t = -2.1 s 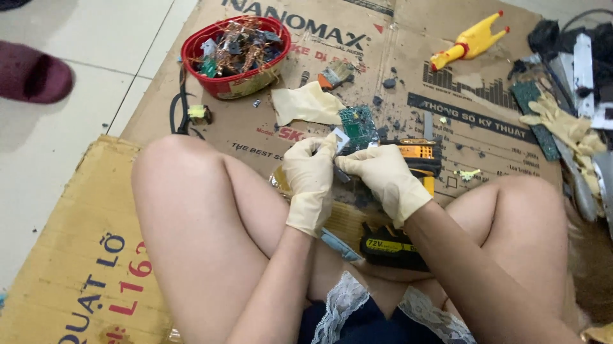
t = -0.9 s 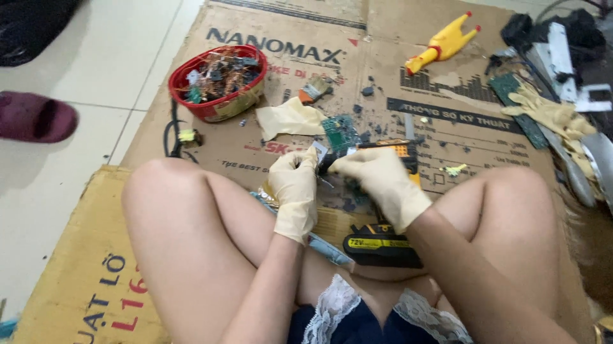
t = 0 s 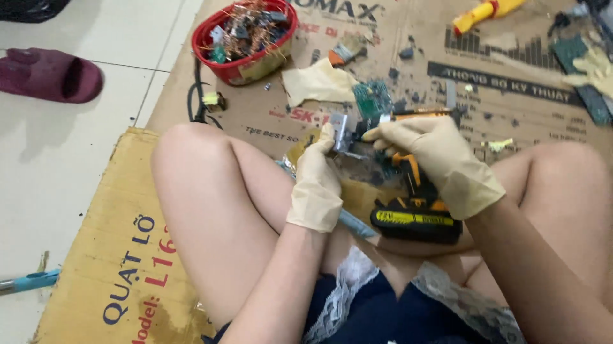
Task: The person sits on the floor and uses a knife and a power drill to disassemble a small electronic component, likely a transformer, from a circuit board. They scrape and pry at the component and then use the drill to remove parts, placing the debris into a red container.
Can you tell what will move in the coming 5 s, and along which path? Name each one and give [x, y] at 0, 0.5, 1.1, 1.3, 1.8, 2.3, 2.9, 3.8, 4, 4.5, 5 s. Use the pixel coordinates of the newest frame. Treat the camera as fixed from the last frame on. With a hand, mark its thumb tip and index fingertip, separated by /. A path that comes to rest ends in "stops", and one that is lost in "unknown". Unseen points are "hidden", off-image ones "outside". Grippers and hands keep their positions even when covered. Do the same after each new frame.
silver metal heat sink bracket: [343, 140] [373, 142] [366, 147] [364, 147] [370, 145] [364, 138] [368, 137] hidden hidden hidden hidden
small black transistor: hidden [379, 151] [362, 154] [359, 154] [387, 153] [379, 151] [394, 145] [417, 136] [416, 143] [414, 142] [409, 141]
left hand: [333, 119]/[329, 124] [349, 137]/[348, 127] [338, 131]/[342, 125] [339, 133]/[342, 126] [357, 128]/[350, 117] [344, 127]/[341, 119] [349, 131]/[350, 132] [346, 149]/[334, 150] [374, 131]/[374, 131] [399, 137]/[409, 146] [409, 147]/[396, 149]
right hand: [379, 127]/[373, 132] [389, 159]/[393, 148] [390, 172]/[381, 155] [384, 172]/[380, 163] [390, 160]/[381, 155] [367, 162]/[376, 153] [370, 157]/[384, 159] [412, 134]/[416, 121] [415, 140]/[415, 133] [409, 142]/[404, 142] [408, 139]/[402, 146]

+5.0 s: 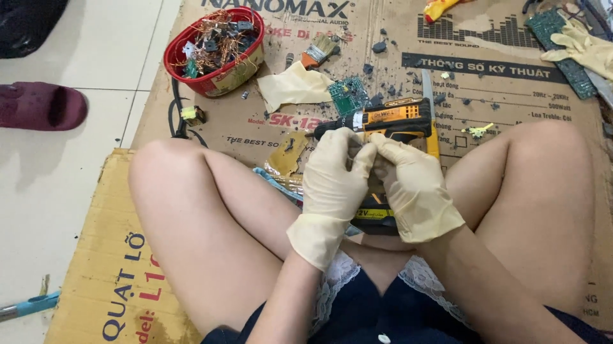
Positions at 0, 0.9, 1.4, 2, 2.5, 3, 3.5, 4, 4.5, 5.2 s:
small black transistor: [364, 140] [362, 140] [381, 136] [379, 146] [241, 89] [87, 24] [87, 24] [87, 24] [87, 24] hidden
left hand: [371, 144]/[360, 147] [338, 129]/[351, 141] [312, 127]/[323, 135] [311, 138]/[320, 144] [313, 151]/[313, 152] [320, 162]/[318, 156] [347, 170]/[337, 164] [276, 133]/[271, 135] [200, 127]/[194, 124] [126, 46]/[105, 26]
right hand: [372, 135]/[367, 143] [369, 134]/[371, 136] [380, 125]/[371, 122] [379, 132]/[372, 134] [288, 27]/[282, 23] [403, 105]/[383, 109] [396, 135]/[385, 133] [354, 145]/[347, 145] [293, 168]/[300, 169] [230, 38]/[227, 41]

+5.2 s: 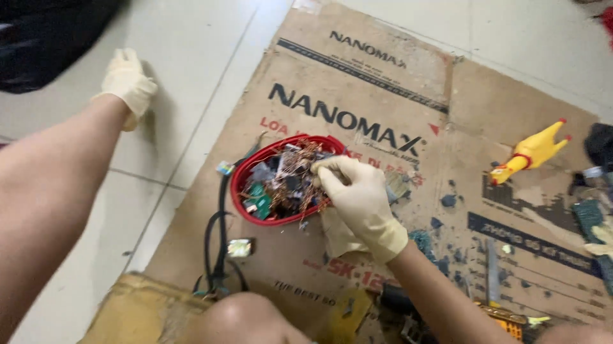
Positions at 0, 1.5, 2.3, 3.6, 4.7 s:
orange and black cordless drill: [469, 323] outside [487, 284] [502, 311] [502, 311]
left hand: [148, 84]/[126, 52] [311, 311]/[306, 284] outside outside outside
right hand: [323, 172]/[314, 168] outside [473, 305]/[478, 294] outside outside

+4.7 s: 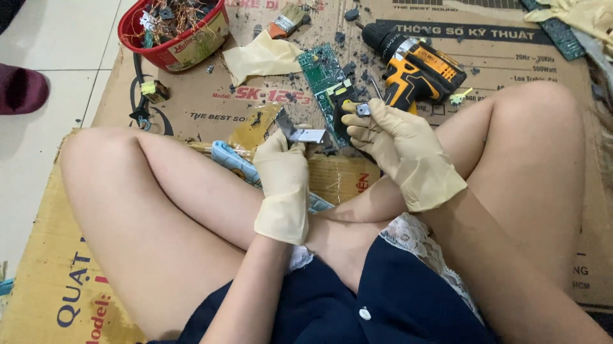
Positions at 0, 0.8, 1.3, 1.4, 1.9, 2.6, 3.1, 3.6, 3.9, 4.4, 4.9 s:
silver metal heat sink bracket: [300, 132] [278, 127] [309, 129] [318, 130] [334, 116] [304, 121] [302, 122] [304, 120] [310, 116] [301, 108] [314, 102]
orange and black cordless drill: [404, 84] [404, 84] [404, 84] [404, 84] [404, 84] [398, 80] [374, 75] [344, 80] stops
yellow-handled knife: hidden hidden hidden hidden hidden hidden hidden [410, 82] [435, 68] [340, 139] [328, 114]
left hand: [298, 140]/[301, 125] [293, 137]/[296, 134] [303, 139]/[313, 133] [307, 139]/[317, 127] [339, 131]/[336, 118] [298, 105]/[311, 112] [288, 105]/[309, 120] [286, 107]/[303, 128] [297, 109]/[311, 117] [289, 115]/[301, 108] [304, 112]/[303, 96]
right hand: [371, 99]/[362, 102] outside/[213, 5] [319, 148]/[323, 118] [323, 150]/[329, 120] [349, 124]/[357, 112] [378, 85]/[404, 100] [345, 87]/[376, 82] [417, 78]/[434, 89] [423, 81]/[428, 78] [346, 118]/[317, 105] [345, 109]/[326, 110]

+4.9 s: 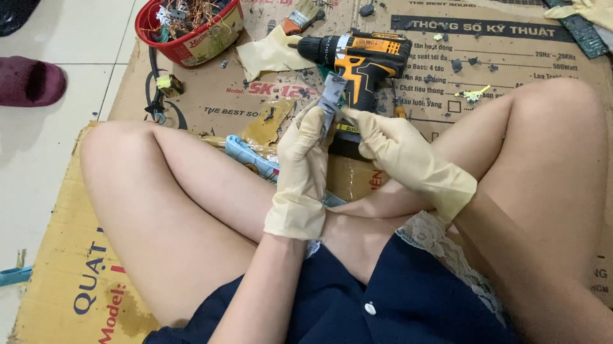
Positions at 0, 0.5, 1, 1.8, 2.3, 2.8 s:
silver metal heat sink bracket: [329, 102] [338, 105] [339, 112] [333, 112] [330, 100] [333, 108]
yellow-handled knife: [343, 115] [348, 123] [346, 127] [341, 123] [341, 116] [338, 124]
left hand: [320, 112]/[319, 96] [331, 122]/[324, 102] [331, 127]/[326, 109] [326, 113]/[325, 120] [321, 107]/[324, 104] [325, 117]/[324, 111]
right hand: [360, 109]/[340, 111] [357, 128]/[344, 106] [350, 137]/[346, 119] [348, 132]/[342, 115] [352, 124]/[337, 101] [348, 136]/[340, 114]

